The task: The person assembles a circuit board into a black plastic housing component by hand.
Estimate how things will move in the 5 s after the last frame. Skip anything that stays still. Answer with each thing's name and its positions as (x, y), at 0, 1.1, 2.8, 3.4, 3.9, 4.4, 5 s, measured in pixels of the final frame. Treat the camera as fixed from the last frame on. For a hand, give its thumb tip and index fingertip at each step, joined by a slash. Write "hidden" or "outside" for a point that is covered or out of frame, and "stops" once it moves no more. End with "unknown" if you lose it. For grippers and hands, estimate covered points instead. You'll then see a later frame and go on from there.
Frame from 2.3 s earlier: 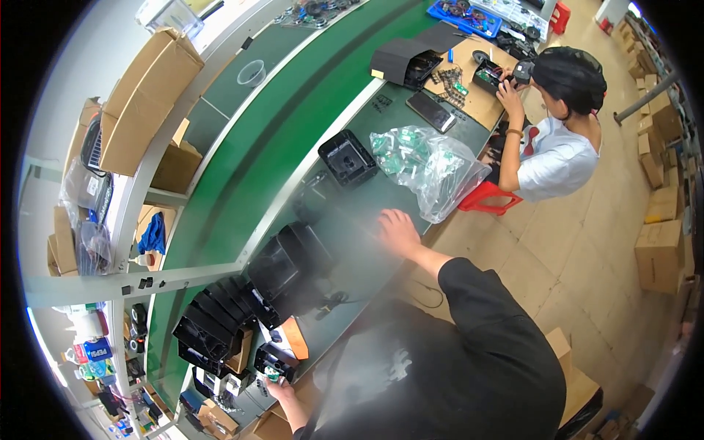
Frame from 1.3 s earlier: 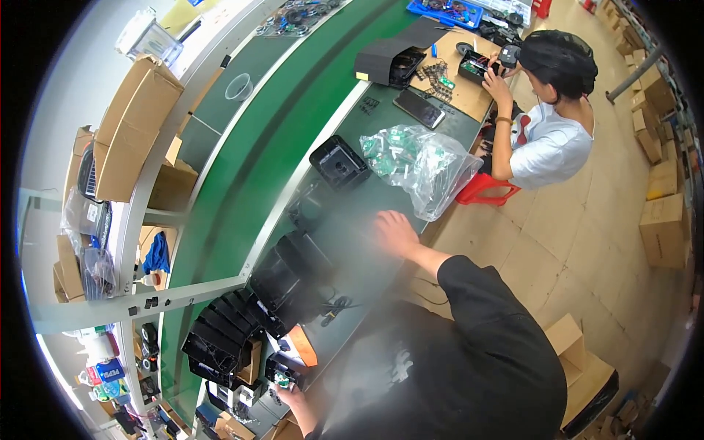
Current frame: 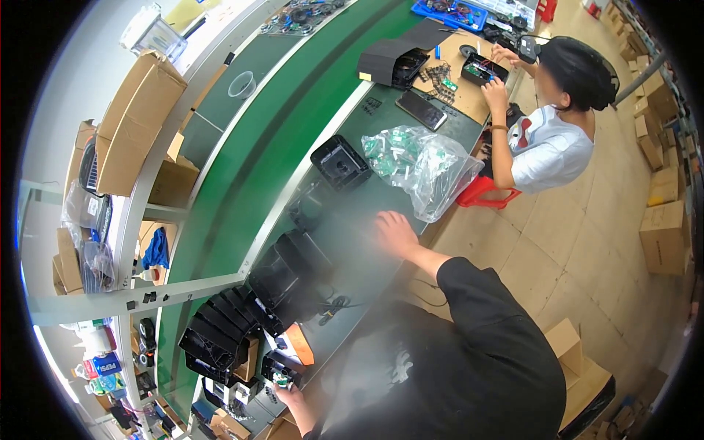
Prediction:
small green circuit board: (282, 379) (282, 379) (283, 380) (284, 371) (290, 366) stops
small black plastic part: hidden hidden hidden (385, 222) (393, 218) (396, 262) (368, 269)
left hand: (272, 383)/(274, 377) (274, 382)/(276, 376) (274, 382)/(277, 376) (277, 382)/(278, 376) (280, 371)/(280, 369) (278, 366)/(275, 364) (282, 364)/(275, 362)

